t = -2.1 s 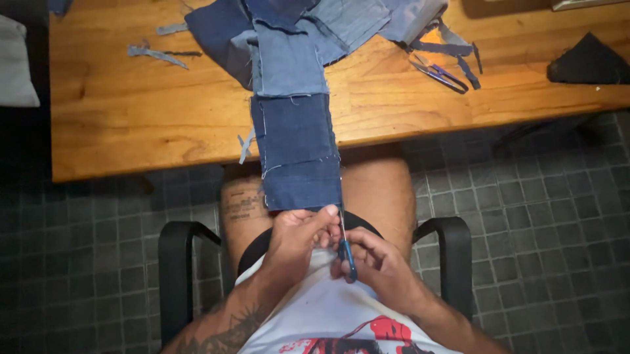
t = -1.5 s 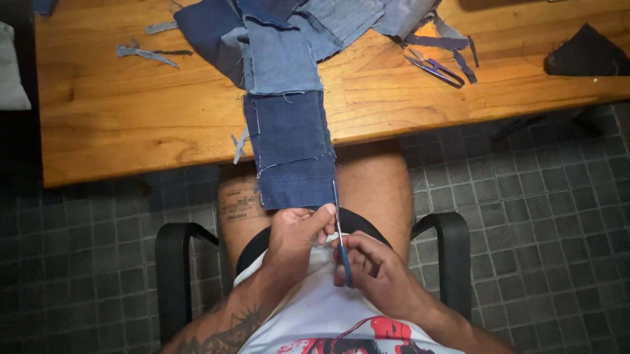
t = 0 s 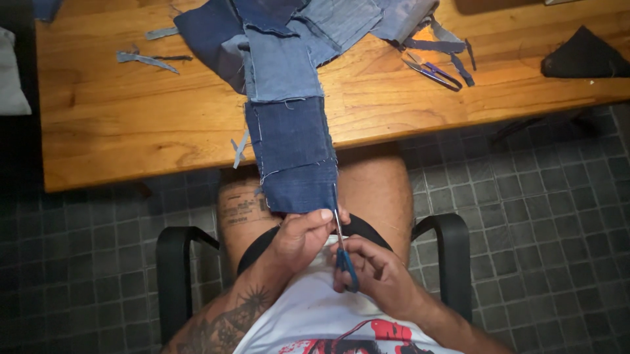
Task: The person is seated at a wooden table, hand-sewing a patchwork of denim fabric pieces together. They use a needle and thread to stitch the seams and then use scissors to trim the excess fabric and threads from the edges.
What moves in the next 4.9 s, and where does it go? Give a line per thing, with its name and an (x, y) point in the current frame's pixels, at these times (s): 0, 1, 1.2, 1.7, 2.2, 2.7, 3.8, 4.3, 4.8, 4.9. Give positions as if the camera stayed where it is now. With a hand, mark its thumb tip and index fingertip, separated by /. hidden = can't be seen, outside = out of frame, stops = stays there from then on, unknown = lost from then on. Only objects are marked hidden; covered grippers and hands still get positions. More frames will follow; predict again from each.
blue-handled scissors: (342, 248) (340, 247) (342, 244) (343, 243) (342, 237) (340, 231) (354, 217) (357, 231) (365, 227) (363, 231)
left hand: (327, 214)/(337, 210) (325, 214)/(338, 210) (328, 211)/(338, 212) (330, 212)/(326, 207) (331, 217)/(334, 217) (332, 216)/(334, 219) (330, 222)/(336, 218) (257, 218)/(260, 176) (312, 181)/(311, 160) (317, 180)/(322, 164)
right hand: (342, 274)/(331, 252) (339, 273)/(330, 252) (345, 270)/(332, 250) (344, 267)/(331, 247) (342, 262)/(331, 242) (339, 252)/(329, 240) (351, 239)/(341, 220) (358, 252)/(348, 233) (364, 250)/(358, 226) (363, 255)/(357, 229)

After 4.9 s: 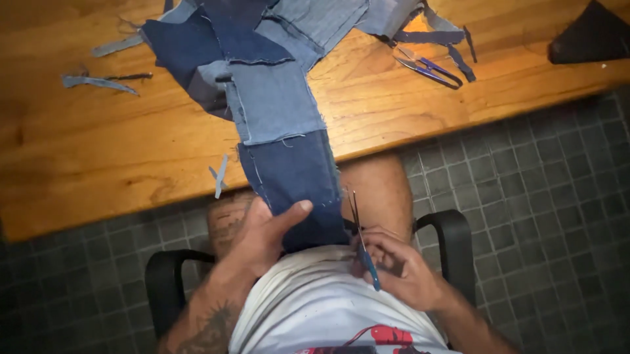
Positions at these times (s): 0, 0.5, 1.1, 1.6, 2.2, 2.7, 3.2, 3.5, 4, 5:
denim patchwork piece: (271, 93) (274, 92) (279, 96) stops
blue-handled scissors: (362, 248) (363, 240) (364, 240) (351, 242) (360, 222) (352, 238) (355, 235) (351, 235) stops
left hand: (308, 205)/(312, 181) (335, 199)/(322, 180) (335, 199)/(327, 186) (331, 193)/(325, 185) (333, 187)/(323, 199) (330, 184)/(327, 185) (334, 197)/(329, 191) (334, 199)/(327, 189) (338, 203)/(334, 193) (337, 200)/(325, 197)
right hand: (364, 274)/(355, 245) (373, 274)/(353, 244) (362, 276)/(355, 239) (354, 277)/(343, 259) (354, 262)/(349, 223) (353, 270)/(348, 241) (360, 265)/(349, 231) (352, 264)/(343, 236) (351, 271)/(343, 245) (349, 264)/(339, 237)

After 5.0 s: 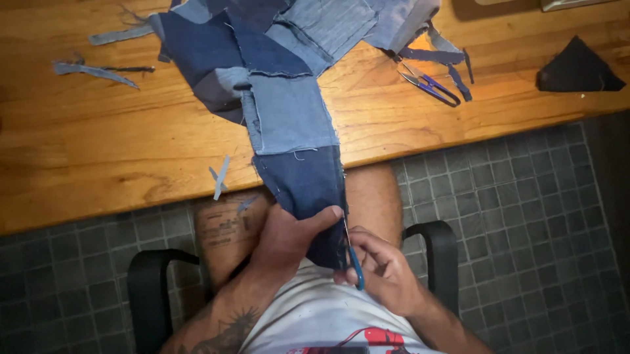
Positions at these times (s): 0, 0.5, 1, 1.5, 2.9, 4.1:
blue-handled scissors: (349, 246) (349, 242) (347, 239) (345, 241) (352, 245) (352, 230)
left hand: (338, 208)/(326, 204) (338, 212)/(333, 211) (338, 216)/(328, 221) (334, 216)/(328, 216) (338, 197)/(330, 195) (340, 200)/(335, 195)
right hand: (348, 272)/(338, 245) (347, 270)/(339, 243) (346, 268)/(339, 236) (344, 270)/(335, 243) (348, 273)/(341, 245) (348, 254)/(339, 227)

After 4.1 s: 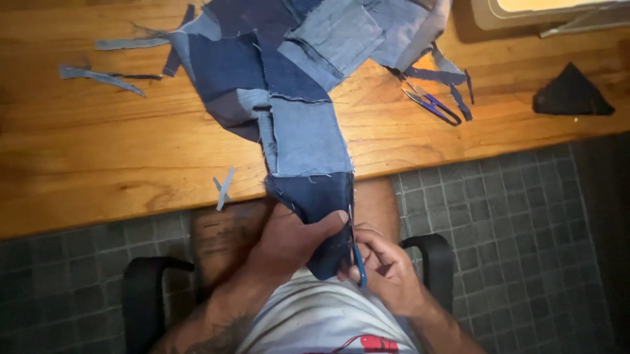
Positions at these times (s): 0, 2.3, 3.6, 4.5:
denim patchwork piece: (295, 106) (299, 103) (298, 94) (300, 90)
blue-handled scissors: (354, 244) (370, 247) (356, 248) (358, 239)
left hand: (343, 213)/(338, 208) (293, 223)/(296, 204) (347, 187)/(335, 189) (348, 192)/(335, 195)
right hand: (350, 268)/(341, 240) (375, 284)/(362, 250) (347, 279)/(342, 251) (349, 265)/(345, 238)

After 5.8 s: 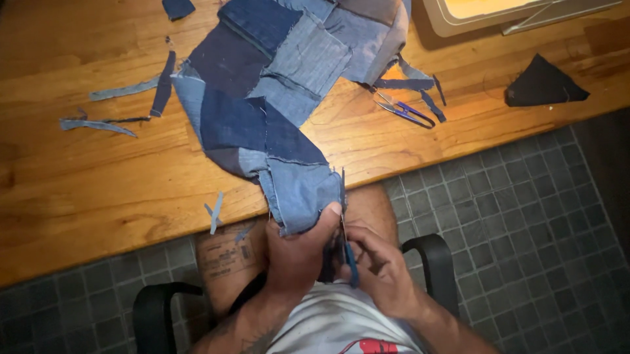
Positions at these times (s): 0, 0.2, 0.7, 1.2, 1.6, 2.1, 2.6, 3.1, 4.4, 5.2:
denim patchwork piece: (276, 114) (274, 113) (272, 111) (275, 111) (273, 111) (253, 86) (256, 68) (256, 62) (251, 59) (251, 55)
blue-handled scissors: (346, 236) (343, 236) (336, 236) (341, 222) (364, 219) (353, 121) (320, 71) stops
purple thread snips: (407, 111) (407, 111) (407, 111) (407, 111) (407, 111) (407, 111) (407, 111) (398, 105) (304, 134) (307, 127)
left hand: (335, 205)/(324, 217) (332, 204)/(318, 216) (321, 195)/(308, 196) (326, 203)/(310, 187) (306, 209)/(294, 193) (294, 155)/(266, 151) (290, 143)/(280, 149) (270, 129)/(258, 126) (269, 111)/(264, 103) (275, 110)/(265, 98)
right hand: (342, 266)/(334, 239) (340, 264)/(332, 240) (335, 266)/(328, 238) (342, 254)/(334, 226) (368, 255)/(363, 220) (382, 144)/(377, 150) (291, 140)/(294, 139) (404, 118)/(406, 97) (301, 149)/(314, 124) (304, 140)/(315, 118)

